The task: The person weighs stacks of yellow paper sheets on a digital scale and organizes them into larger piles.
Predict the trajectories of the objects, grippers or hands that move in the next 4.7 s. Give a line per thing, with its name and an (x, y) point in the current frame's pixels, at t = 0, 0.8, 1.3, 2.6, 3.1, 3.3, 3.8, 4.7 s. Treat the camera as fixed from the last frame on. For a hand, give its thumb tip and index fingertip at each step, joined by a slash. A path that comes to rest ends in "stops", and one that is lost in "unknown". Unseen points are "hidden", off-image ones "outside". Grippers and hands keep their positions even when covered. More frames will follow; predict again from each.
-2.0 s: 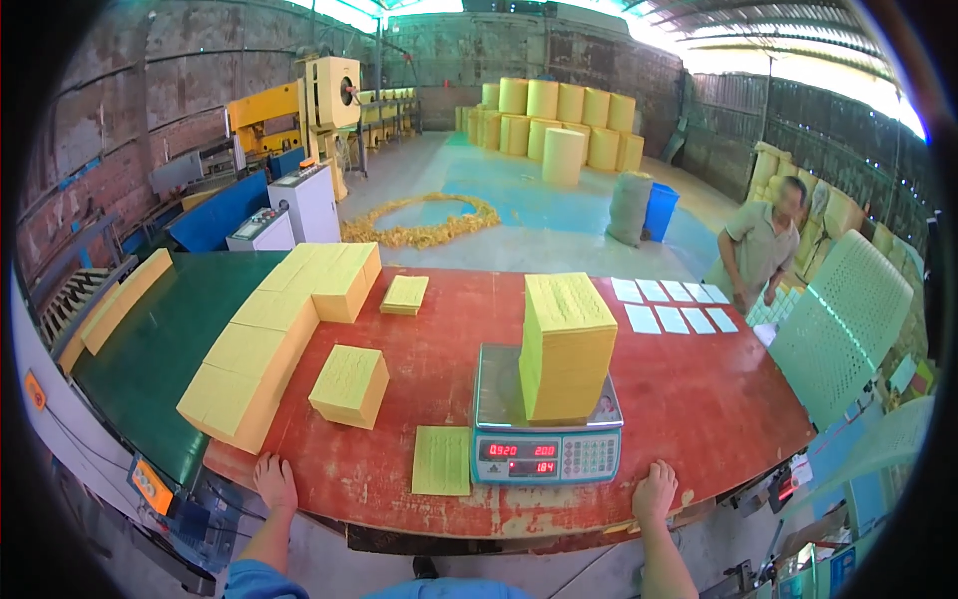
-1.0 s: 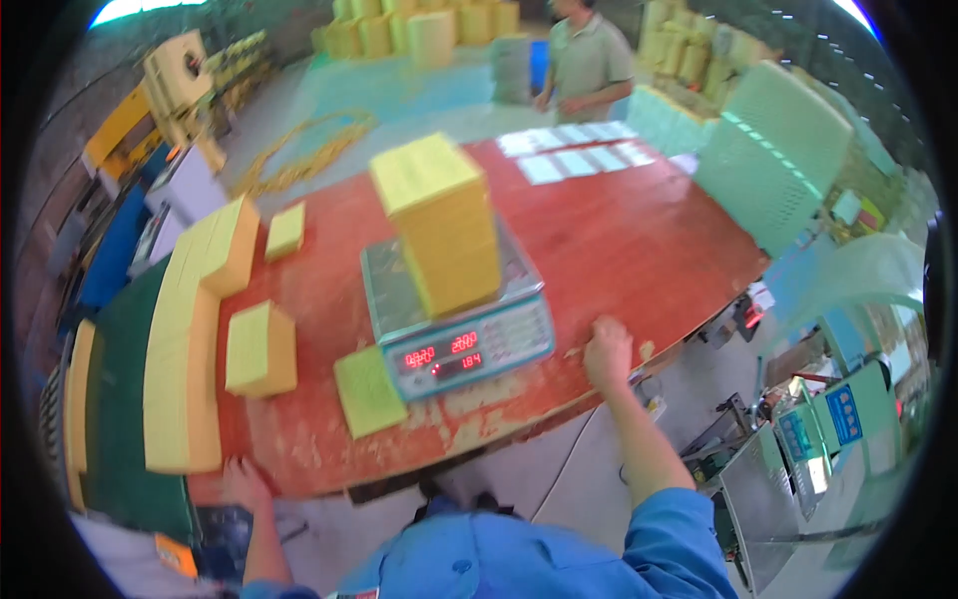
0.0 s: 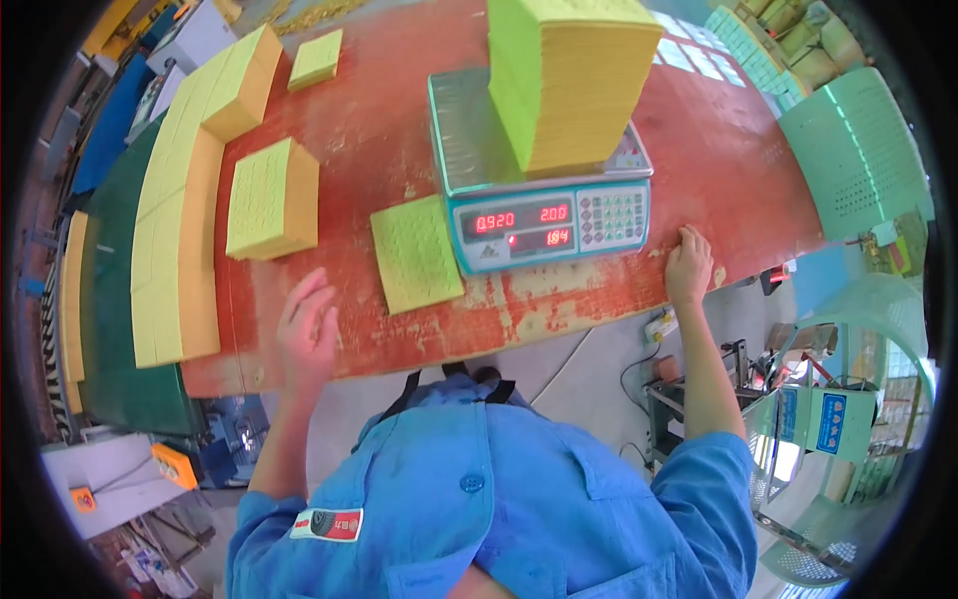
tall stack of yellow paper: (566, 82) (566, 82) (566, 82) (566, 82) (566, 82) (566, 82) (536, 72) (621, 113)
thin bunch of yellow sheets: hidden (521, 10) outside (667, 247) stops
left hand: (326, 309)/(326, 290) (568, 38)/(551, 11) (600, 33)/(599, 27) (556, 28)/outside outside outside/(458, 18) (500, 5)/(488, 33) (593, 49)/(589, 78)
right hand: (679, 248)/(683, 230) (662, 258)/(665, 242) (661, 261)/(659, 250) (699, 222)/(702, 200) (684, 228)/(680, 208) (665, 176)/(655, 160) (557, 55)/(532, 59) (626, 198)/(596, 190)

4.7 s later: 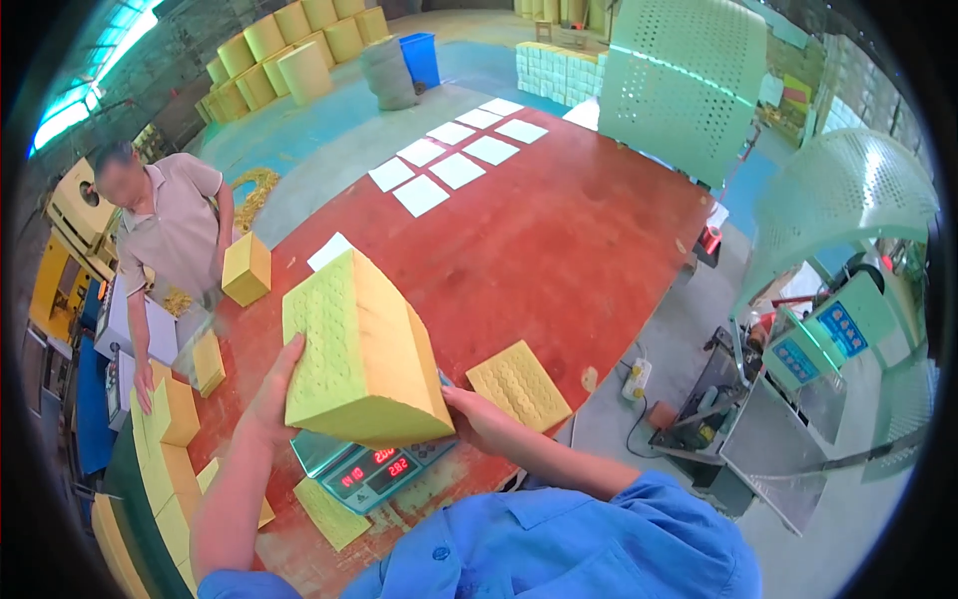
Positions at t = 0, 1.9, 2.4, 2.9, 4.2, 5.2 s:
tall stack of yellow paper: (364, 352) (558, 133) stops
left hand: (298, 334)/(330, 334) (494, 110)/(515, 116) (281, 548)/(254, 539) (317, 589)/(302, 575) (316, 583)/(296, 569) (313, 580)/(294, 568)
right hand: (443, 386)/(420, 392) (605, 277)/(602, 272) (609, 308)/(604, 289) (615, 313)/(611, 295) (619, 310)/(614, 291) (616, 304)/(614, 287)

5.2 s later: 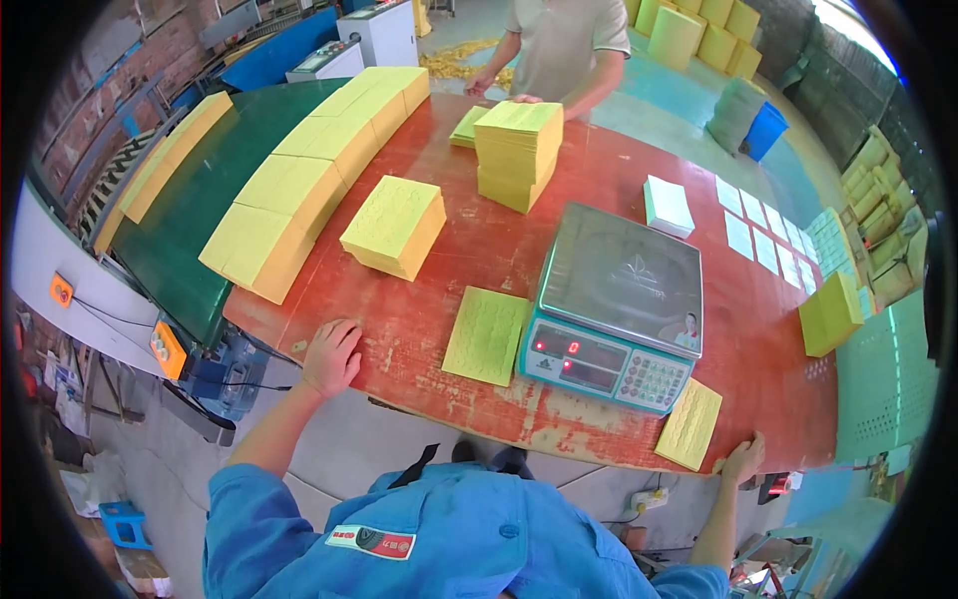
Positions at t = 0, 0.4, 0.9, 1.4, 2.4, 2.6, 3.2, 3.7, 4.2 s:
short stack of yellow paper: (269, 261) (269, 261) (269, 261) (271, 261) (338, 332) (385, 327) (295, 308) (310, 299) (310, 288)
left hand: (358, 358)/(360, 333) (356, 356)/(358, 331) (351, 349)/(352, 326) (273, 240)/(262, 214) (314, 338)/(325, 316) (355, 330)/(369, 311) (282, 292)/(268, 266) (300, 285)/(286, 256) (611, 255)/(645, 217)
right hand: (750, 446)/(759, 435) (748, 441)/(758, 430) (713, 402)/(724, 379) (362, 428)/(355, 410) (363, 415)/(380, 350) (417, 429)/(438, 355) (312, 340)/(306, 327) (436, 419)/(431, 398) (594, 456)/(586, 434)

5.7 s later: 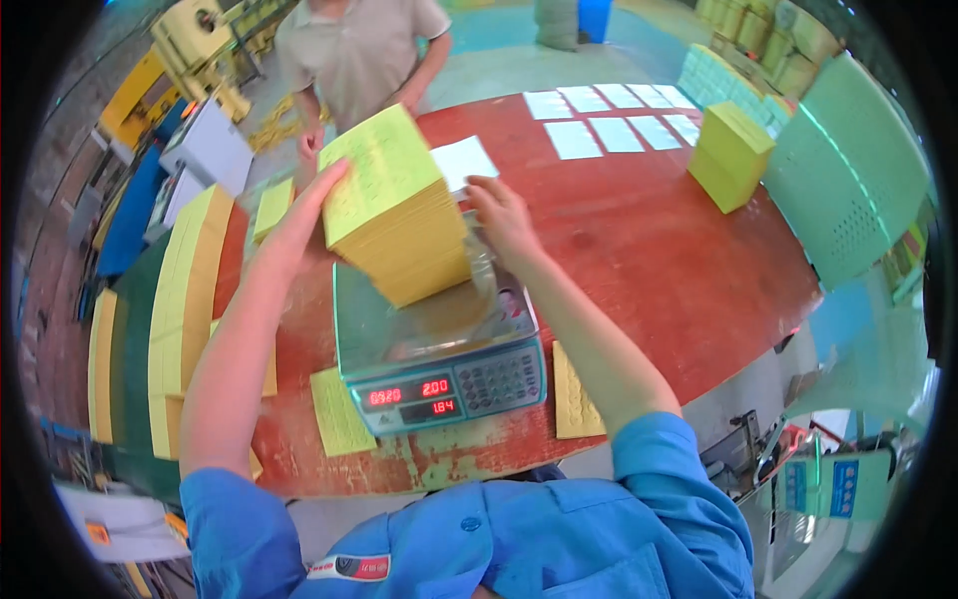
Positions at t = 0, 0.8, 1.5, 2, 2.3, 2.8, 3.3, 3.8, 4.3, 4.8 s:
tall stack of yellow paper: (395, 207) (557, 210) (687, 168) (733, 176) (712, 176) stops
short stack of yellow paper: (215, 442) (215, 442) (215, 442) (215, 442) (215, 442) (230, 443) (297, 483) (263, 469) (259, 467) (252, 456)
left hand: (346, 159)/(367, 174) (564, 154)/(567, 173) (703, 139)/(684, 160) (716, 195)/(692, 164) (389, 302)/(369, 276) (201, 447)/(209, 441) (269, 490)/(261, 456) (251, 480)/(236, 457) (239, 477)/(234, 448) (240, 465)/(238, 442)
right hand: (472, 189)/(467, 182) (600, 222)/(571, 227) (723, 266)/(726, 252) (724, 273)/(720, 265) (700, 253)/(695, 241) (319, 491)/(304, 479) (315, 514)/(306, 498) (287, 503)/(291, 484) (293, 475)/(290, 452) (288, 456)/(284, 438)

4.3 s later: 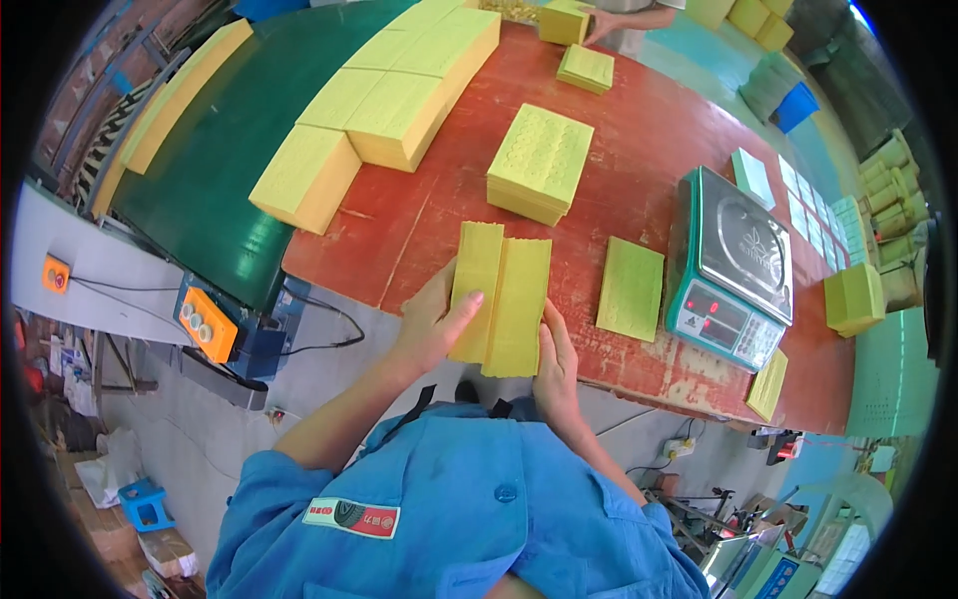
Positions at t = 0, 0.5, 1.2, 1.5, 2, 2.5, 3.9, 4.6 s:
short stack of yellow paper: (500, 299) (487, 280) (491, 254) (489, 248) (570, 320) (560, 314) (772, 259) (772, 259)
short stack of yellow paper: (539, 163) (539, 163) (539, 163) (539, 163) (539, 163) (539, 163) (546, 167) (502, 304)
left hand: (481, 300)/(473, 257) (472, 284)/(466, 252) (466, 311)/(462, 275) (464, 309)/(467, 270) (521, 304)/(542, 307) (502, 296)/(517, 291) (551, 182)/(509, 123) (430, 346)/(410, 273)
right hand: (543, 330)/(543, 301) (534, 304)/(530, 280) (536, 304)/(539, 265) (540, 318)/(548, 274) (614, 322)/(603, 307) (594, 329)/(589, 312) (834, 308)/(837, 269) (520, 292)/(529, 263)

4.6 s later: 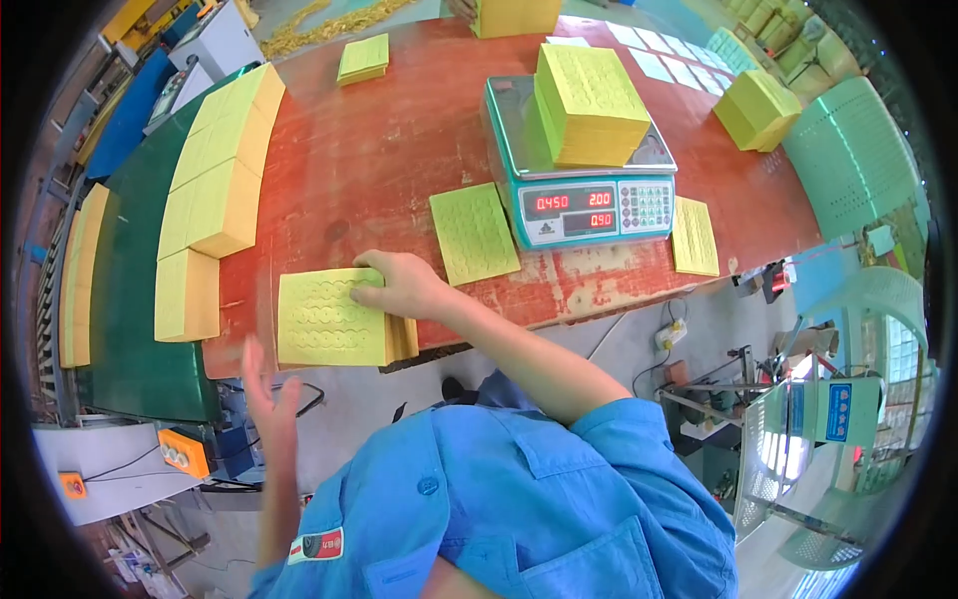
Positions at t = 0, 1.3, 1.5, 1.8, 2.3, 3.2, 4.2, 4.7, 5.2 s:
short stack of yellow paper: (590, 108) (590, 108) (590, 108) (590, 108) (590, 108) (562, 148) (581, 140) stops
short stack of yellow paper: (344, 317) (624, 29) (620, 32) (615, 38) (609, 44) (580, 55) (611, 61) stops
left hand: (310, 382)/(268, 333) outside/(558, 4) outside/(560, 14) outside/(557, 18) (548, 11)/(534, 28) (536, 61)/(539, 66) (339, 299)/(312, 280) (339, 311)/(318, 293) (346, 226)/(332, 223)
right hand: (360, 298)/(365, 265) (651, 55)/(624, 60) (640, 55)/(619, 64) (629, 63)/(609, 76) (630, 76)/(609, 83) (607, 74)/(581, 66) (737, 242)/(739, 233) stops

